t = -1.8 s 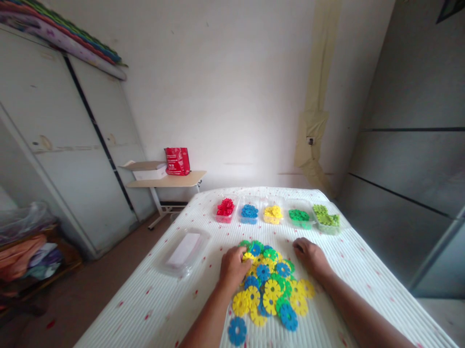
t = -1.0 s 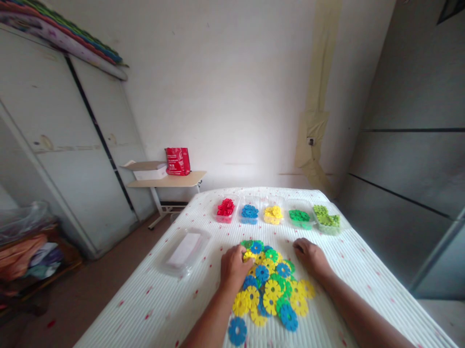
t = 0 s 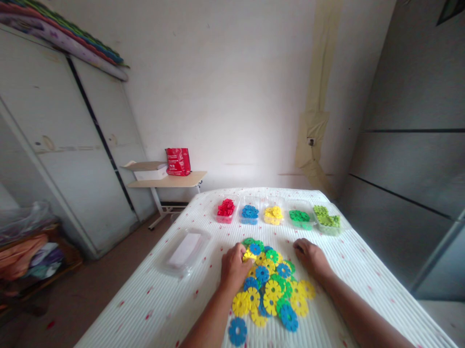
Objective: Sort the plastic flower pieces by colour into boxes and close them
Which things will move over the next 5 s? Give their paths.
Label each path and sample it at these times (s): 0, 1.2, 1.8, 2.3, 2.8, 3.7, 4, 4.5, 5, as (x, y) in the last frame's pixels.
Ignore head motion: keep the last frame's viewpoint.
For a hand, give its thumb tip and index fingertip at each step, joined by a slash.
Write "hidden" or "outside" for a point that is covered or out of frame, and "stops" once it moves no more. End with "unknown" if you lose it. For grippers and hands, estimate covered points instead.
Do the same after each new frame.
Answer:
pile of mixed plastic flower pieces: (269, 287) (269, 287) (269, 287) (269, 287) (268, 282) (266, 279) stops
yellow plastic flower piece: (248, 254) (270, 203) hidden hidden hidden hidden hidden hidden hidden
left hand: (248, 260)/(245, 255) (268, 205)/(264, 202) (236, 251)/(239, 248) (239, 295)/(238, 256) (252, 320)/(252, 274) (256, 255)/(261, 248) (247, 264)/(251, 261) (238, 256)/(242, 258) (238, 254)/(239, 257)
right hand: (298, 250)/(295, 252) (298, 248)/(295, 253) (298, 248)/(295, 253) (296, 246)/(294, 251) (306, 326)/(292, 283) (268, 270)/(267, 252) (280, 267)/(279, 267) (308, 257)/(307, 260) (315, 271)/(308, 266)

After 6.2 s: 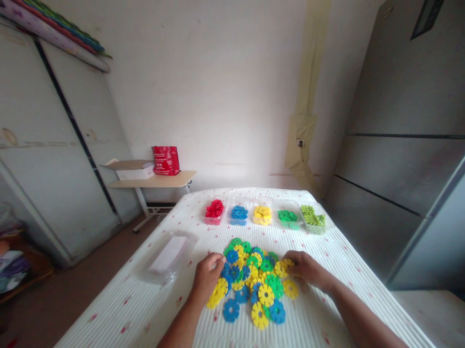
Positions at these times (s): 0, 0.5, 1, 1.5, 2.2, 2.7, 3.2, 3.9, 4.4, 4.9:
small bunch of yellow flower pieces: (285, 266) (264, 210) hidden hidden hidden hidden hidden hidden hidden hidden
blue plastic flower piece: (232, 256) (232, 256) (232, 256) (231, 255) (226, 252) (241, 253) (252, 258) (257, 263) (238, 213) hidden
left hand: (225, 258)/(226, 262) (223, 257)/(225, 262) (223, 258)/(226, 257) (230, 260)/(231, 251) (224, 253)/(225, 250) (237, 256)/(239, 251) (245, 260)/(247, 259) (224, 250)/(226, 250) (215, 251)/(218, 251) (216, 252)/(219, 252)
right hand: (291, 273)/(284, 269) (272, 214)/(272, 209) (285, 250)/(282, 252) (283, 250)/(280, 253) (276, 268)/(266, 258) (276, 264)/(277, 260) (262, 261)/(260, 257) (260, 267)/(262, 264) (247, 220)/(246, 217) (246, 250)/(245, 243)

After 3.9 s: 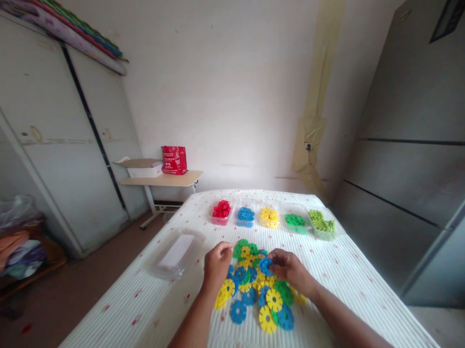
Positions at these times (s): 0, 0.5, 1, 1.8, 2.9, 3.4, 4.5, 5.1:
blue plastic flower piece: (266, 266) (246, 214) hidden hidden hidden hidden hidden hidden
left hand: (232, 250)/(234, 250) (222, 251)/(225, 251) stops
right hand: (268, 269)/(270, 267) (255, 222)/(254, 219) (253, 251)/(252, 245) (245, 246)/(242, 240) (279, 253)/(269, 252) (271, 273)/(264, 263) (267, 257)/(261, 251) (268, 258)/(262, 253)

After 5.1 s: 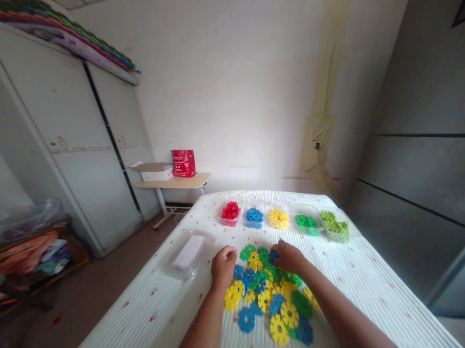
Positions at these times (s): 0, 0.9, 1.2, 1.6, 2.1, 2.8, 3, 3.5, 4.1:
blue plastic flower piece: (273, 257) (275, 258) (276, 258) (276, 249) (259, 209) hidden hidden hidden hidden
left hand: (234, 253)/(237, 253) (234, 253)/(237, 253) (234, 253)/(237, 253) (234, 252)/(237, 253) (234, 252)/(236, 253) (236, 255)/(239, 252) (240, 259)/(242, 246) (241, 264)/(247, 256) (238, 265)/(244, 260)
right hand: (278, 260)/(273, 254) (281, 264)/(271, 254) (283, 266)/(274, 255) (278, 252)/(278, 250) (264, 215)/(266, 208) (274, 257)/(268, 250) (277, 263)/(268, 254) (263, 262)/(257, 255) (263, 269)/(259, 257)

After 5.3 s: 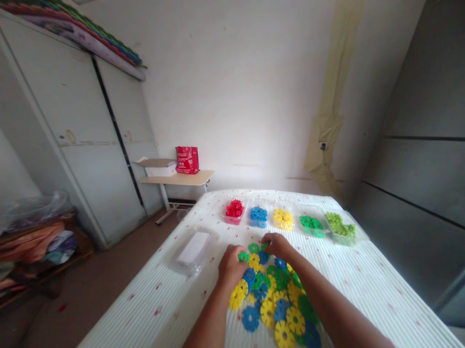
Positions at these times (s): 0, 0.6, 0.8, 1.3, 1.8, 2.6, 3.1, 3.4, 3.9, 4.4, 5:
pile of mixed plastic flower pieces: (272, 292) (272, 292) (272, 292) (272, 292) (276, 293) (289, 284) (280, 283) stops
green plastic flower piece: (264, 251) (266, 253) (273, 253) (312, 224) hidden hidden hidden hidden hidden hidden hidden
yellow plastic flower piece: hidden hidden hidden hidden hidden hidden hidden (305, 264) (305, 264) (306, 264) (293, 219)
left hand: (242, 264)/(245, 252) (242, 264)/(245, 252) (241, 263)/(245, 251) (242, 263)/(244, 252) (251, 273)/(251, 255) (277, 276)/(279, 258) (251, 261)/(249, 254) stops
right hand: (268, 250)/(261, 244) (270, 259)/(262, 250) (278, 256)/(274, 252) (319, 230)/(315, 227) (326, 313)/(314, 275) (317, 269)/(306, 256) (312, 272)/(305, 254) (310, 273)/(305, 260) (316, 273)/(312, 260) (308, 273)/(303, 257) (295, 225)/(294, 213)

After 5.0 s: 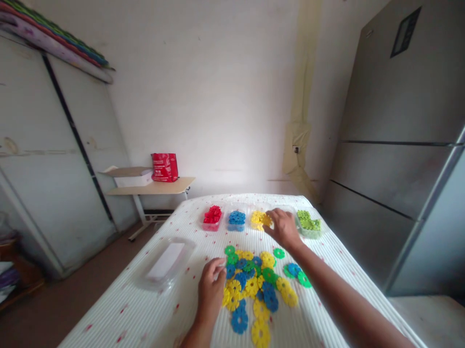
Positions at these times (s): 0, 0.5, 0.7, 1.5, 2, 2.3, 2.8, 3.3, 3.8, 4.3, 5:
blue plastic flower piece: hidden (229, 270) (229, 270) (228, 272) (242, 264) (240, 262) (241, 264) (242, 261) (239, 254) (235, 206) hidden
left hand: (224, 268)/(224, 260) (222, 268)/(224, 261) (223, 273)/(226, 264) (230, 275)/(227, 270) (243, 270)/(245, 257) (240, 271)/(245, 256) (238, 272)/(246, 256) (240, 272)/(247, 257) (240, 264)/(243, 251) (236, 209)/(230, 199) (217, 272)/(223, 263)
right hand: (266, 225)/(266, 215) (289, 248)/(285, 250) (301, 252)/(298, 254) (298, 254)/(297, 256) (299, 253)/(297, 256) (299, 254)/(296, 256) (299, 254)/(297, 256) (299, 254)/(296, 256) (299, 254)/(296, 256) (298, 253)/(296, 257) (302, 253)/(298, 253)

